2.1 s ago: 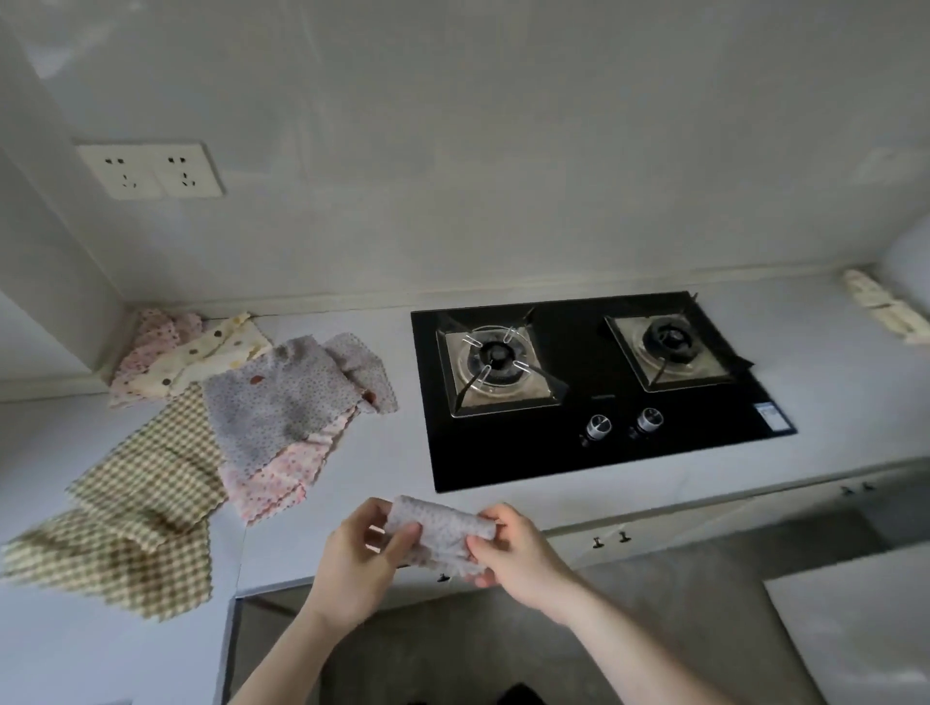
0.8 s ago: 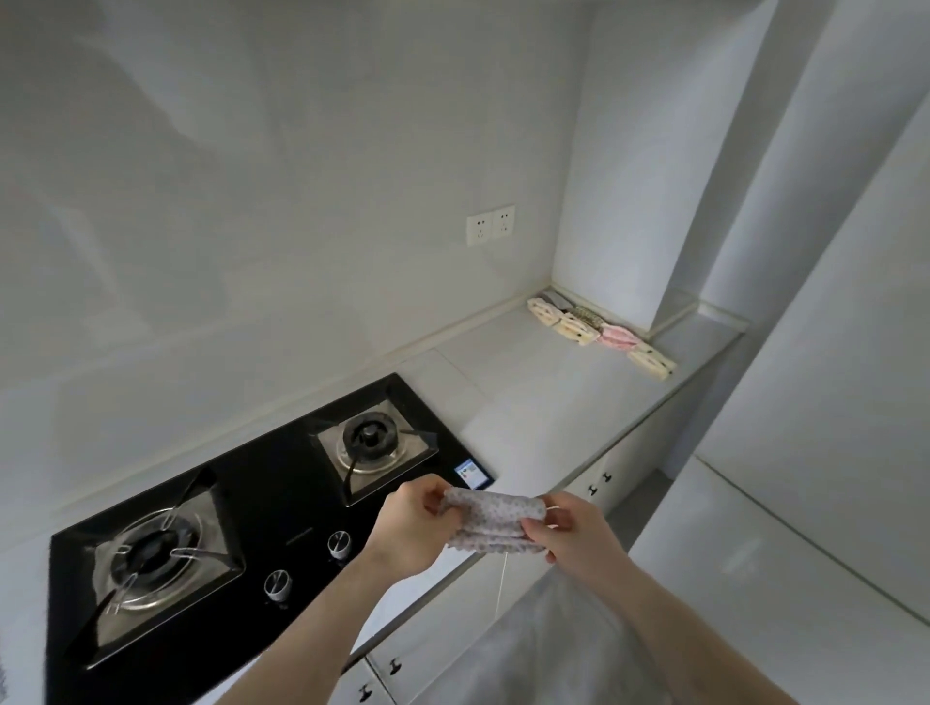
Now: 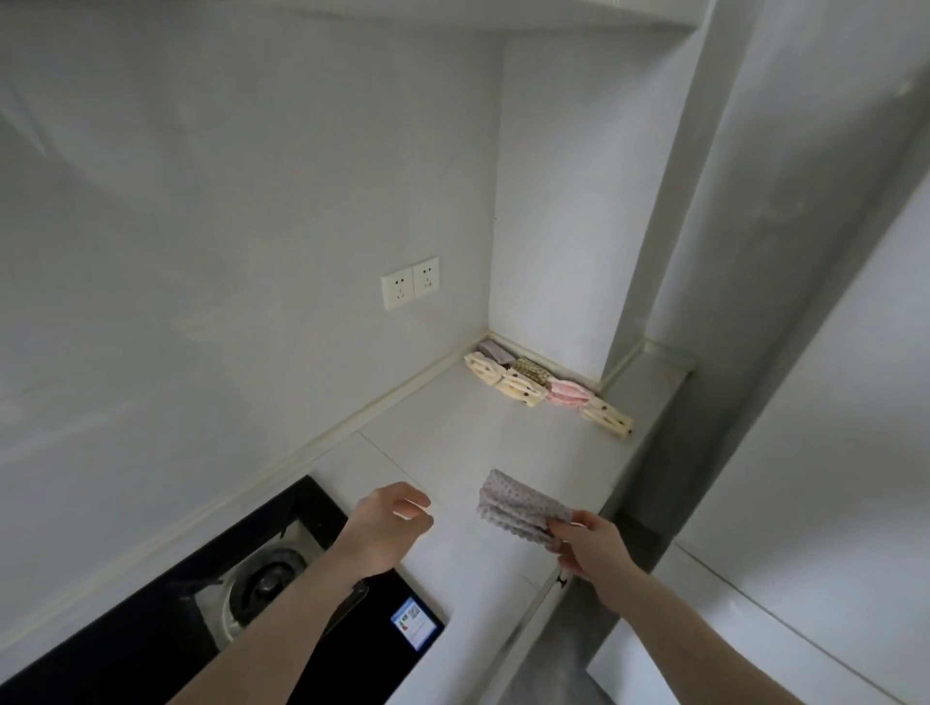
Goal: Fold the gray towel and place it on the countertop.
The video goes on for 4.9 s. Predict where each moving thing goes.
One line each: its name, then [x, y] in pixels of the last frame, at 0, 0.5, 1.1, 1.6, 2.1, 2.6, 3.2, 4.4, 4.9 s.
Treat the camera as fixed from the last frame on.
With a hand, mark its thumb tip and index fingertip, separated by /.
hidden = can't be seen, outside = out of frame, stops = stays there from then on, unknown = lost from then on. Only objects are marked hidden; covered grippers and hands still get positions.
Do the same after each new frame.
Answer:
gray floral towel: [523, 509] [571, 436] [563, 398] [561, 385] [568, 403] hidden hidden hidden hidden
left hand: [429, 518]/[431, 509] [465, 450]/[467, 443] [471, 422]/[470, 415] [462, 441]/[465, 435] [397, 600]/[398, 587] outside unknown
right hand: [550, 529]/[551, 528] [582, 465]/[582, 467] [584, 419]/[578, 429] [561, 420]/[572, 403] [477, 538]/[468, 500] outside outside outside outside

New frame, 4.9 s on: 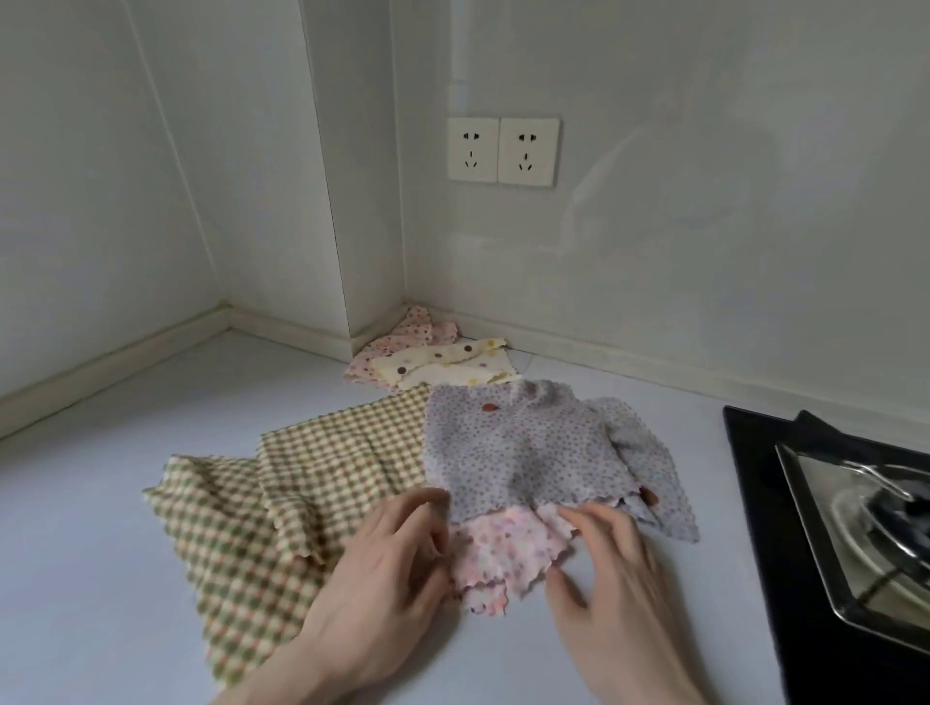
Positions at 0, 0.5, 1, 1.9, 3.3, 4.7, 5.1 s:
gray floral towel: [520, 448] [520, 448] [520, 448] [498, 495] [564, 651] [620, 525] [612, 544]
left hand: [443, 567]/[441, 555] [436, 581]/[454, 534] [414, 587]/[453, 517] [647, 423]/[723, 392] unknown
right hand: [553, 577]/[552, 520] [549, 589]/[564, 517] [555, 648]/[595, 547] outside/[637, 680] outside [831, 525]/[830, 532] [810, 609]/[803, 618]

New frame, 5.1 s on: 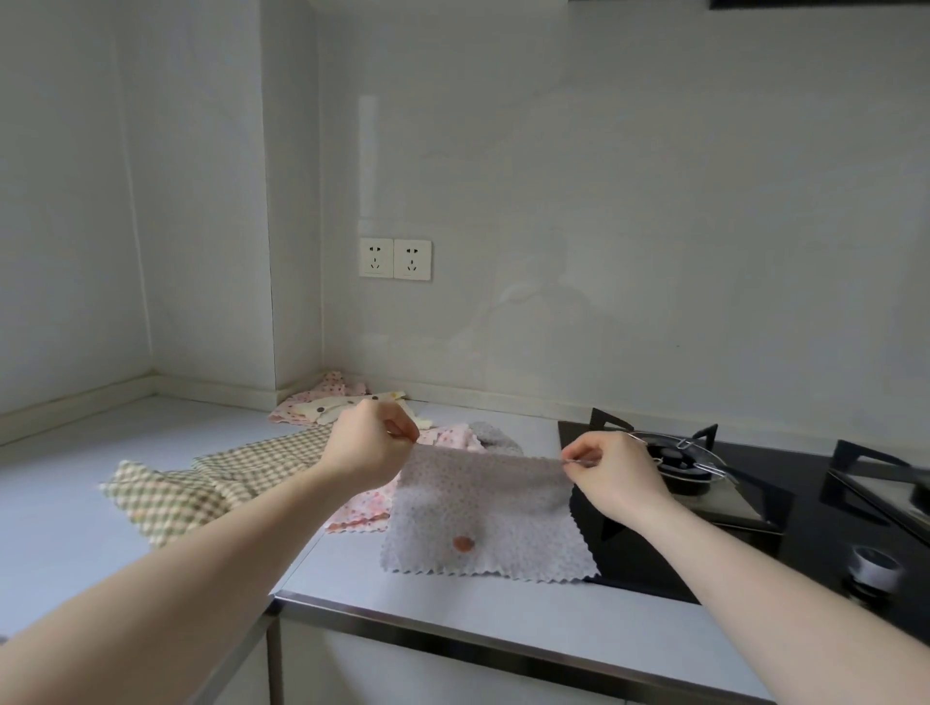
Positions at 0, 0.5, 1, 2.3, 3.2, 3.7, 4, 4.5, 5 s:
gray floral towel: [487, 515] [493, 543] [507, 544] [508, 539] [455, 534] [472, 530] [470, 538] [467, 540] [464, 532]
left hand: [393, 441]/[420, 443] [391, 528]/[420, 537] [435, 535]/[450, 518] [422, 510]/[418, 488] [414, 511]/[430, 515] [438, 523]/[429, 506] [431, 528]/[430, 501] [428, 518]/[436, 491] [423, 493]/[429, 495]
right hand: [568, 466]/[561, 466] [584, 550]/[573, 553] [576, 526]/[579, 526] [601, 511]/[606, 508] [450, 485]/[462, 483] [497, 492]/[519, 485] [489, 518]/[502, 481] [491, 518]/[497, 478] [506, 514]/[497, 503]

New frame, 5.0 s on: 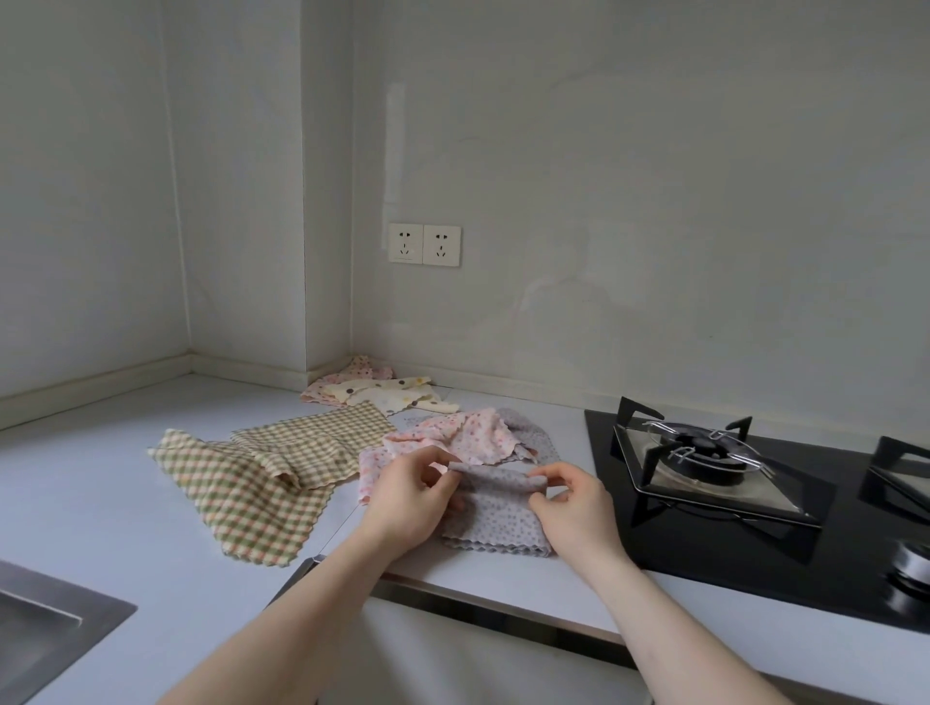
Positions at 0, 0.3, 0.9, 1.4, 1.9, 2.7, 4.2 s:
gray floral towel: [496, 509] [497, 504] [491, 505] [491, 507] [492, 498] [491, 461] outside
left hand: [456, 469]/[462, 471] [457, 479]/[461, 478] [447, 496]/[453, 499] [463, 496]/[444, 480] [466, 492]/[455, 477] [461, 488]/[466, 470] outside
right hand: [537, 493]/[528, 481] [542, 499]/[529, 488] [547, 520]/[524, 519] [522, 501]/[523, 496] [515, 508]/[513, 496] [519, 513]/[515, 509] outside

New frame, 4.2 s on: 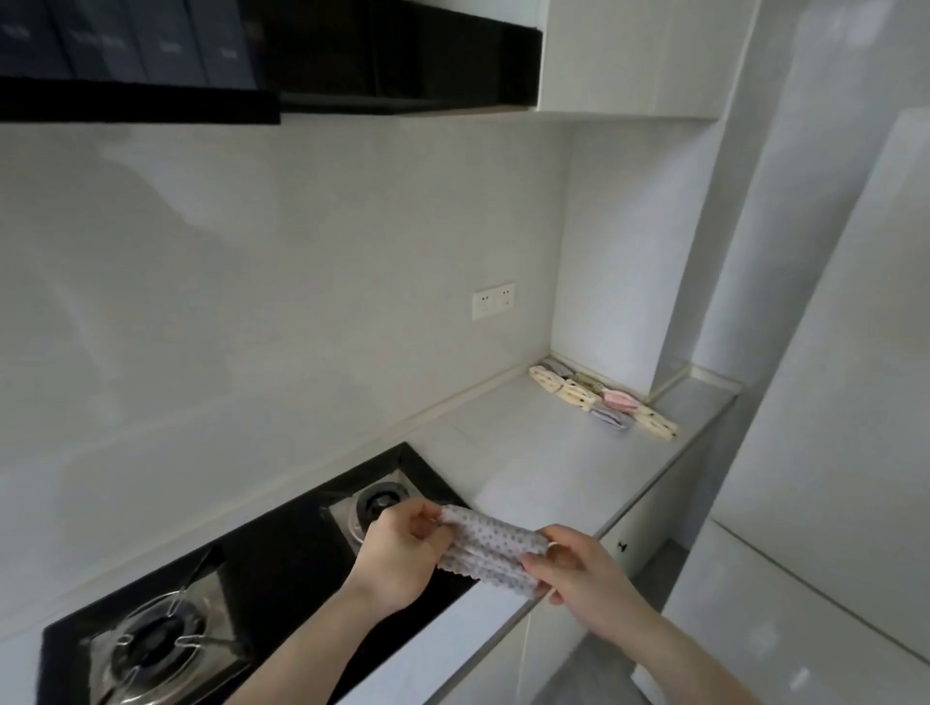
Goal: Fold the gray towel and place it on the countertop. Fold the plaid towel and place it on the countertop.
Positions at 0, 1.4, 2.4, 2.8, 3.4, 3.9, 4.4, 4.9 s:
gray floral towel: [491, 549] [662, 436] [650, 420] [657, 411] hidden hidden hidden hidden
left hand: [454, 525]/[454, 521] [561, 402]/[562, 397] [560, 405]/[559, 402] [549, 423]/[545, 420] [390, 638]/[373, 625] outside outside outside
right hand: [527, 552]/[527, 555] [672, 453]/[677, 459] [662, 435]/[677, 437] [616, 428]/[619, 414] [424, 546]/[406, 528] outside outside outside

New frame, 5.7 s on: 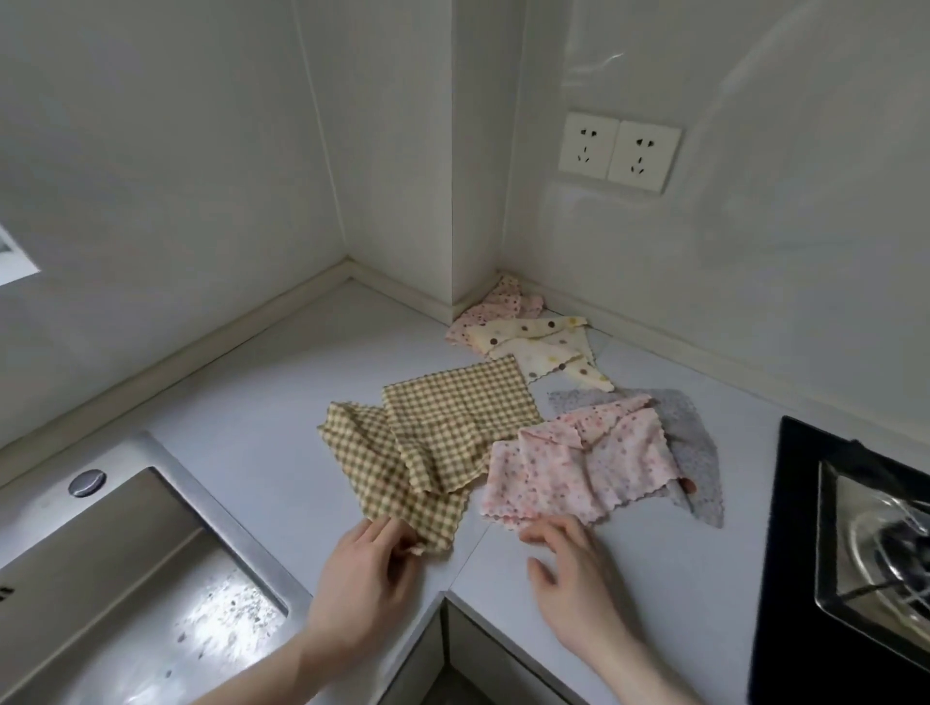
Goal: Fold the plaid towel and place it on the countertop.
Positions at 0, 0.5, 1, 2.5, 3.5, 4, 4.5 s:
green plaid towel: [387, 483] [392, 480] [389, 468] [598, 670] [644, 626] [648, 606] [628, 629]
left hand: [410, 567]/[409, 565] [419, 563]/[404, 577] [388, 527]/[382, 544] [586, 698]/[526, 698] [596, 545]/[601, 553] [562, 566]/[582, 547] [509, 646]/[551, 617]
right hand: [537, 568]/[521, 545] [520, 572]/[512, 547] [529, 629]/[522, 593] outside [793, 630]/[792, 640] [788, 644]/[758, 637] outside

